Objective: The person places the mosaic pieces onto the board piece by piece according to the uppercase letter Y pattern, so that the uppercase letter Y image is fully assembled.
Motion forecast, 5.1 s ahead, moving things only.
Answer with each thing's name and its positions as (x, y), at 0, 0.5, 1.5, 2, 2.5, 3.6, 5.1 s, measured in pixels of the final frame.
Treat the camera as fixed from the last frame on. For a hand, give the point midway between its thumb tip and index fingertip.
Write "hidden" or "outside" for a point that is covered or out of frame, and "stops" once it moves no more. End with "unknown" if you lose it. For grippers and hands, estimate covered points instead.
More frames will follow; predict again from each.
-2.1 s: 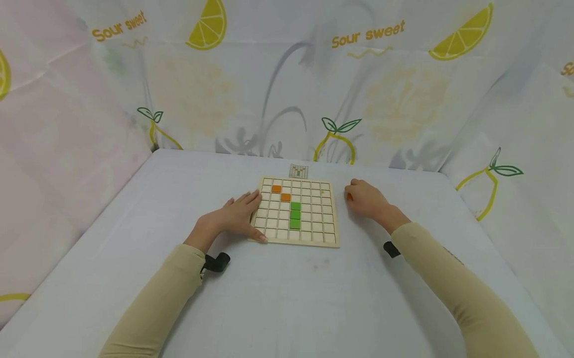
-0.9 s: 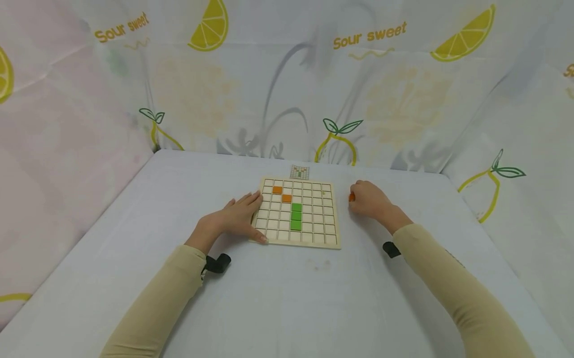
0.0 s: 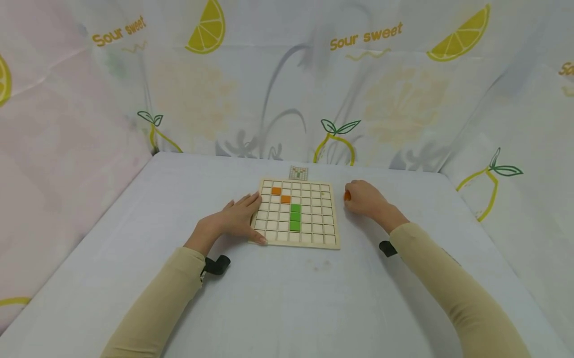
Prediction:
orange square mosaic tile: (347, 196) (345, 196) (332, 193) (320, 196) (314, 198) (307, 200) (306, 200)
right hand: (345, 200) (341, 198) (328, 196) (315, 199) (311, 200) (302, 201) (304, 201)

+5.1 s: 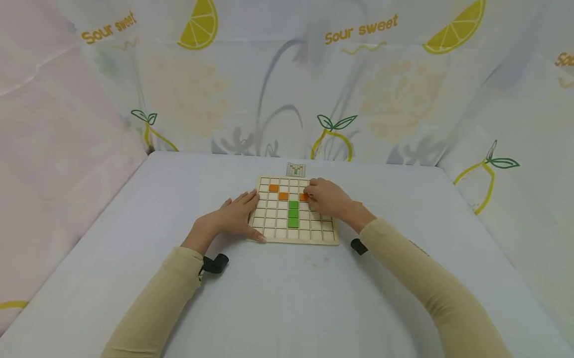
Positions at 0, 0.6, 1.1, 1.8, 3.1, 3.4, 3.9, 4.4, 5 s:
right hand: (302, 197) (309, 196) (319, 196) (332, 198) (346, 204) (350, 205) (354, 206) (353, 204) (351, 202)

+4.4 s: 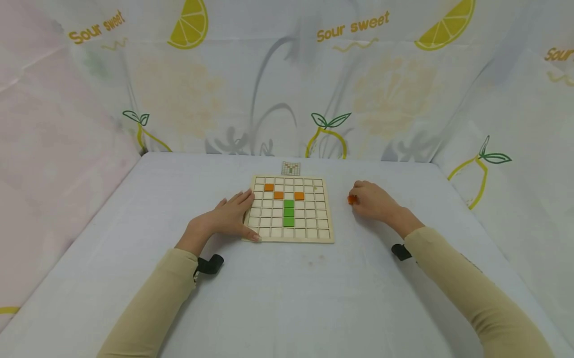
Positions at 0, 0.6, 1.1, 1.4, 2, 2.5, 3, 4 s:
orange square mosaic tile: (352, 200) (349, 196) (339, 193) (336, 186) (326, 184) (316, 186) (310, 188) hidden
right hand: (348, 202) (346, 200) (335, 195) (332, 190) (322, 187) (313, 188) (306, 189) unknown

